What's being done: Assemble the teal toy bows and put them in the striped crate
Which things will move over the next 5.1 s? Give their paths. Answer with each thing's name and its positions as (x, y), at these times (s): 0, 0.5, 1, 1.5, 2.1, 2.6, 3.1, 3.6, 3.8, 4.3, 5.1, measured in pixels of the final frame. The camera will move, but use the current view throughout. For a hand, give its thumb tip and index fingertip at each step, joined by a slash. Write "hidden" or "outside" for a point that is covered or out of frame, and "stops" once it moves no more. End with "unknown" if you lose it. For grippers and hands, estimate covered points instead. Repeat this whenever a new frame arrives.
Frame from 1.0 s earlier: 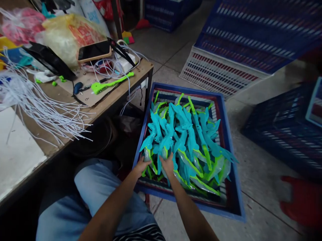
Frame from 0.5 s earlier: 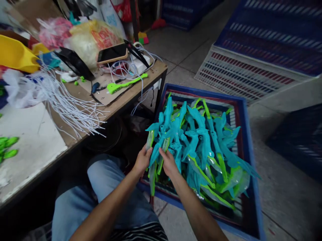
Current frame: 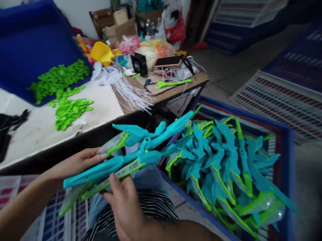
teal toy bow with green tips: (160, 133) (106, 160) (106, 156) (106, 147) (109, 144) stops
teal toy bow with green tips: (145, 154) (127, 167) (133, 171) (132, 182) stops
teal toy bow with green tips: (133, 164) (116, 197) stops
small green plastic cap: hidden hidden hidden hidden (99, 114) (101, 114) (112, 143) (111, 144) (113, 144) (114, 144) hidden
left hand: (109, 157)/(114, 160) (67, 192)/(71, 188) (114, 150)/(110, 143) (116, 144)/(111, 138) (117, 140)/(113, 137) (112, 138)/(113, 142) (112, 135)/(112, 141) (113, 136)/(111, 143) (113, 139)/(111, 144) (113, 141)/(113, 137) (113, 143)/(114, 142)
right hand: (113, 173)/(110, 166) (97, 197)/(96, 189) (127, 190)/(111, 175) (92, 139)/(93, 139) (98, 111)/(101, 115) (101, 116)/(102, 114) (113, 145)/(111, 144) (112, 146)/(111, 145) (112, 146)/(113, 144) (113, 144)/(112, 139) (84, 123)/(86, 119)

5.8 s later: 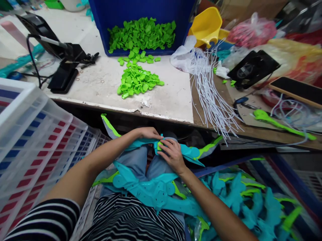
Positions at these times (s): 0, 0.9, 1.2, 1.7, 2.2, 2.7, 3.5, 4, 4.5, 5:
teal toy bow with green tips: (158, 145) (163, 147) (156, 146) (152, 146) (151, 145) (155, 146) (156, 145) (147, 141) (143, 141) (143, 139)
small green plastic cap: (159, 146) (160, 142) (156, 144) (153, 143) (152, 143) (156, 143) (156, 143) hidden hidden hidden
white bow string: hidden hidden (216, 112) (230, 153) (226, 157) (222, 155) (182, 179) (153, 162) (152, 153) (154, 154)
left hand: (167, 139)/(157, 142) (154, 148)/(163, 146) (147, 150)/(161, 147) (196, 176)/(198, 177) (212, 184)/(218, 187) (212, 184)/(212, 185) (150, 166)/(149, 158) (108, 135)/(111, 138) (106, 111)/(108, 114) (108, 112)/(110, 114)
right hand: (159, 150)/(157, 146) (194, 147)/(191, 142) (222, 139)/(222, 135) (235, 192)/(231, 191) (230, 189)/(224, 187) (225, 185)/(225, 181) (160, 153)/(158, 144) (147, 142)/(142, 135) stops

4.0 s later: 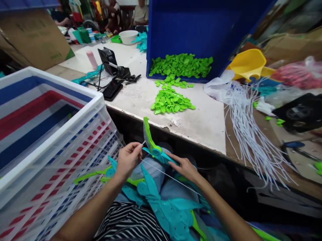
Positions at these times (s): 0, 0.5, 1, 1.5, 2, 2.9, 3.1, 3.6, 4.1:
teal toy bow with green tips: (169, 159) (164, 158) (165, 156) (164, 158) (169, 167) (180, 176) (179, 175) (188, 180) (188, 178)
white bow string: (181, 183) (178, 174) (180, 175) (176, 176) (163, 168) (198, 181) (198, 179) (212, 190) (206, 183)
left hand: (143, 144)/(143, 147) (143, 122)/(143, 125) (143, 123)/(144, 126) (148, 123)/(143, 122) (138, 132)/(135, 130) (141, 127)/(140, 129) (138, 126)/(137, 128) (147, 129)/(143, 128) (142, 125)/(143, 128)
right hand: (170, 161)/(165, 151) (168, 161)/(164, 153) (169, 161)/(164, 153) (168, 160)/(163, 152) (136, 129)/(135, 131) (133, 134)/(133, 136) (134, 133)/(134, 134) (145, 125)/(141, 124) (143, 127)/(140, 126)

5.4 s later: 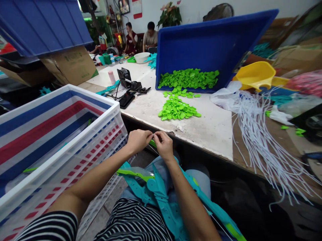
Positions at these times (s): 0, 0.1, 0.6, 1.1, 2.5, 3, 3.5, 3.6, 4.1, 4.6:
teal toy bow with green tips: (194, 184) (195, 184) (196, 174) (175, 139) (88, 167) hidden hidden hidden hidden hidden
teal toy bow with green tips: (166, 204) (166, 204) (166, 204) (166, 204) (166, 204) (166, 204) (165, 200) (166, 200) (188, 172) (191, 172)
small green plastic cap: hidden hidden hidden (170, 146) (87, 168) hidden hidden hidden hidden hidden
white bow string: (206, 209) (207, 208) (233, 195) (161, 124) hidden hidden hidden hidden hidden hidden
left hand: (152, 135)/(151, 136) (153, 135)/(150, 137) (167, 134)/(171, 129) (170, 142)/(177, 132) (88, 162)/(88, 168) unknown
right hand: (155, 135)/(153, 137) (156, 133)/(155, 136) (198, 184)/(193, 168) (184, 142)/(176, 129) (95, 120)/(94, 124) (119, 136)/(120, 128) (164, 212)/(158, 187) (161, 211)/(159, 187) (168, 174)/(166, 157) (194, 146)/(194, 143)

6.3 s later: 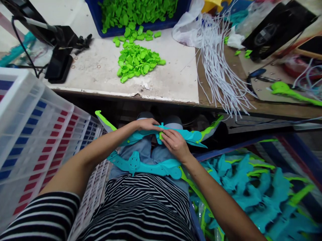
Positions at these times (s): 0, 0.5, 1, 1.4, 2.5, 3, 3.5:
teal toy bow with green tips: (160, 133) (161, 133) (161, 135) (155, 132) stops
teal toy bow with green tips: (134, 163) (134, 163) (134, 163) (134, 163) (147, 164) (146, 161) (146, 161)
small green plastic cap: hidden hidden hidden hidden (176, 82) (157, 119) (153, 128)
left hand: (164, 131)/(158, 132) (164, 136)/(157, 132) (161, 140)/(160, 132) (152, 139)/(160, 131) (153, 150)/(151, 152) (148, 119)/(150, 121) (155, 123)/(154, 125)
right hand: (162, 140)/(159, 135) (161, 139)/(161, 128) (159, 141)/(161, 128) (156, 85)/(152, 84) (175, 84)/(170, 82) (158, 120)/(155, 117) (153, 131)/(150, 129)

